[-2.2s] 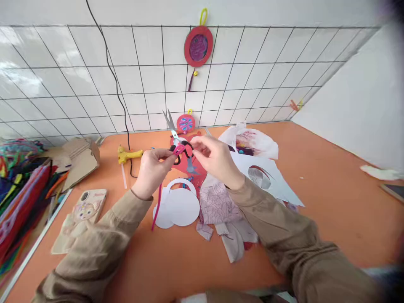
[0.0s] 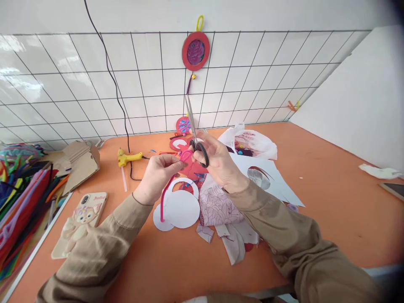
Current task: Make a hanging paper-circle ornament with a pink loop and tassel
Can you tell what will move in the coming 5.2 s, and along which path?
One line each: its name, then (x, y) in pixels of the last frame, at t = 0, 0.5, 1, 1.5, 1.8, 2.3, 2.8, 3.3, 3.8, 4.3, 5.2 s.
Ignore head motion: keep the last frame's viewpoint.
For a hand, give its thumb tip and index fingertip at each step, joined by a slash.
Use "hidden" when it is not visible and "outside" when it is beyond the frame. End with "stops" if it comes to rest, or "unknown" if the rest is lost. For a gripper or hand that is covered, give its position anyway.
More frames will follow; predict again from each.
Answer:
black-handled scissors: (196, 141) (202, 143) (204, 142) (205, 142) (204, 142) (207, 136) (194, 164) (191, 164) stops
long pink pipe cleaner: (165, 189) (167, 197) (181, 197) (179, 211) (178, 206) (167, 188) (163, 186) (161, 191) (160, 195) (162, 192) (161, 190)
small pink pipe cleaner loop: (186, 156) (190, 159) (192, 162) (191, 160) (191, 160) (177, 146) (176, 143) (182, 148) stops
left hand: (186, 163)/(183, 169) (191, 166)/(191, 173) (196, 167)/(195, 175) (194, 167)/(195, 175) (194, 169)/(193, 176) (179, 157)/(179, 162) (175, 155)/(178, 160) (178, 160)/(182, 166) (181, 161)/(185, 164) stops
right hand: (192, 155)/(189, 134) (190, 155)/(194, 141) (189, 154)/(196, 142) (190, 153)/(196, 142) (189, 154)/(196, 142) (206, 145)/(198, 139) (191, 178)/(188, 169) (187, 178)/(193, 173) (191, 176)/(196, 174) (189, 179)/(193, 173) (190, 176)/(199, 171)

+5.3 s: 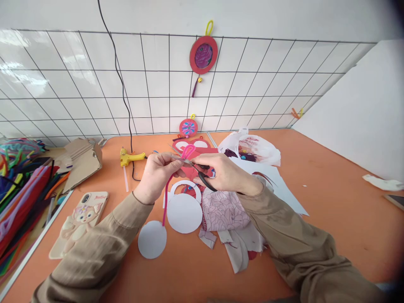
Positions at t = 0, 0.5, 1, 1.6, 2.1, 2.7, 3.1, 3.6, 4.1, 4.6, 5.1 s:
black-handled scissors: (196, 167) (194, 168) (193, 169) (190, 168) (189, 170) (186, 171) (186, 178) (185, 180) (184, 175) (204, 160) (210, 160)
long pink pipe cleaner: (167, 192) (165, 193) (165, 193) (164, 195) (163, 198) (160, 201) (159, 209) (157, 210) (152, 206) (154, 190) (134, 173)
small pink pipe cleaner loop: (188, 151) (188, 152) (188, 152) (185, 151) (183, 154) (181, 157) (181, 163) (180, 166) hidden hidden hidden
left hand: (186, 162)/(189, 166) (188, 162)/(189, 167) (185, 163)/(189, 166) (185, 162)/(187, 166) (182, 164)/(184, 167) (180, 167)/(181, 169) (179, 171)/(179, 173) (178, 173)/(178, 175) (178, 169)/(176, 170) (157, 149)/(161, 149) (159, 155)/(165, 152)
right hand: (195, 178)/(206, 174) (196, 174)/(205, 175) (196, 178)/(202, 175) (194, 177)/(198, 176) (192, 179)/(199, 176) (190, 179)/(195, 178) (188, 184)/(194, 182) (187, 186)/(193, 185) (185, 182)/(188, 182) (202, 168)/(207, 160) (209, 170)/(213, 163)

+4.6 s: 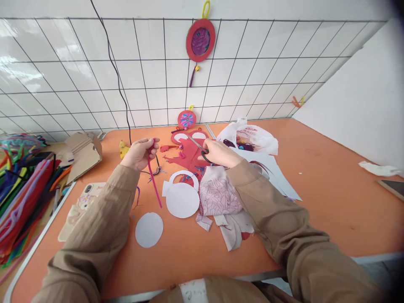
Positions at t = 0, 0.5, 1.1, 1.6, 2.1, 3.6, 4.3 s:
long pink pipe cleaner: (153, 179) (132, 164) stops
left hand: (154, 140)/(158, 140) (156, 146)/(163, 143) (174, 158)/(180, 160) (178, 157)/(182, 162) (177, 146)/(174, 148) (189, 160)/(184, 156) (193, 159)/(185, 156)
right hand: (199, 158)/(205, 150) (207, 160)/(211, 153) (208, 159)/(212, 154) (206, 162)/(211, 155) (207, 163)/(210, 162) (185, 157)/(189, 159) (185, 158)/(189, 162)

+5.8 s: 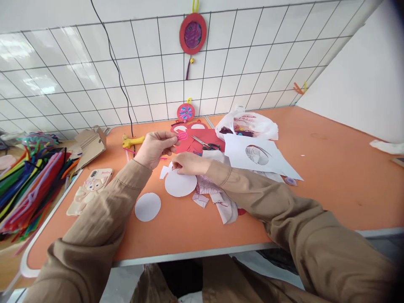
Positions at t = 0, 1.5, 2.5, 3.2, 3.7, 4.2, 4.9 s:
small pink pipe cleaner loop: (181, 135) (174, 153) (170, 155) (174, 146) hidden hidden hidden
large white paper circle: (181, 183) (182, 183) (173, 176) (170, 166) (172, 171) (174, 173) (144, 164)
yellow hot glue gun: (131, 141) (131, 141) (131, 141) (131, 141) (131, 141) (150, 131) (197, 106)
left hand: (182, 139)/(177, 140) (175, 174)/(176, 172) (168, 164)/(165, 163) (165, 157)/(163, 162) (168, 160)/(166, 166) (168, 161)/(167, 165) (153, 150)/(150, 166)
right hand: (180, 170)/(176, 170) (172, 154)/(176, 155) (168, 161)/(174, 163) (170, 149)/(176, 153) (143, 144)/(139, 140) unknown

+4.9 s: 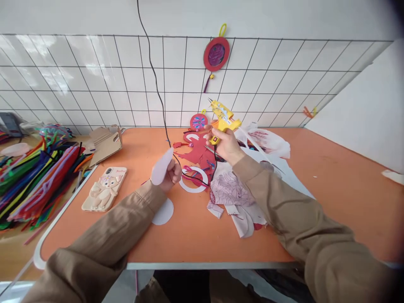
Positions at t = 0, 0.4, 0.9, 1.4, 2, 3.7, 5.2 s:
large white paper circle: (162, 166) (151, 167) (182, 167) (183, 168) (191, 178) (178, 163) (179, 163)
yellow hot glue gun: (223, 117) (221, 121) (218, 125) (200, 141) (205, 144) (195, 154) (193, 157)
left hand: (173, 154)/(168, 169) (168, 153)/(164, 171) (175, 154)/(169, 165) (169, 150)/(172, 161) (192, 167)/(187, 167) (178, 155)/(177, 155) (178, 154)/(178, 155)
right hand: (209, 128)/(210, 129) (210, 133)/(208, 132) (208, 134)/(205, 136) (196, 156)/(198, 150) (194, 157)/(192, 153) (188, 162)/(199, 165) (189, 167)/(203, 166)

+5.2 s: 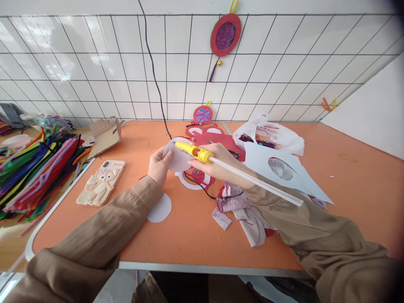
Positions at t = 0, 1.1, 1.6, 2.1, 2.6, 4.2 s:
large white paper circle: (179, 157) (179, 158) (179, 158) (179, 159) (179, 160) (173, 150)
yellow hot glue gun: (194, 151) (194, 151) (195, 150) (196, 151) (195, 150) (208, 128)
left hand: (178, 148)/(178, 149) (178, 149)/(177, 150) (179, 151)/(177, 148) (179, 151)/(178, 149) (180, 151)/(178, 150) (170, 144)/(167, 143)
right hand: (189, 162)/(205, 162) (189, 161)/(205, 161) (189, 160)/(202, 160) (191, 159)/(202, 161) (190, 159)/(202, 160) (195, 133)/(200, 136)

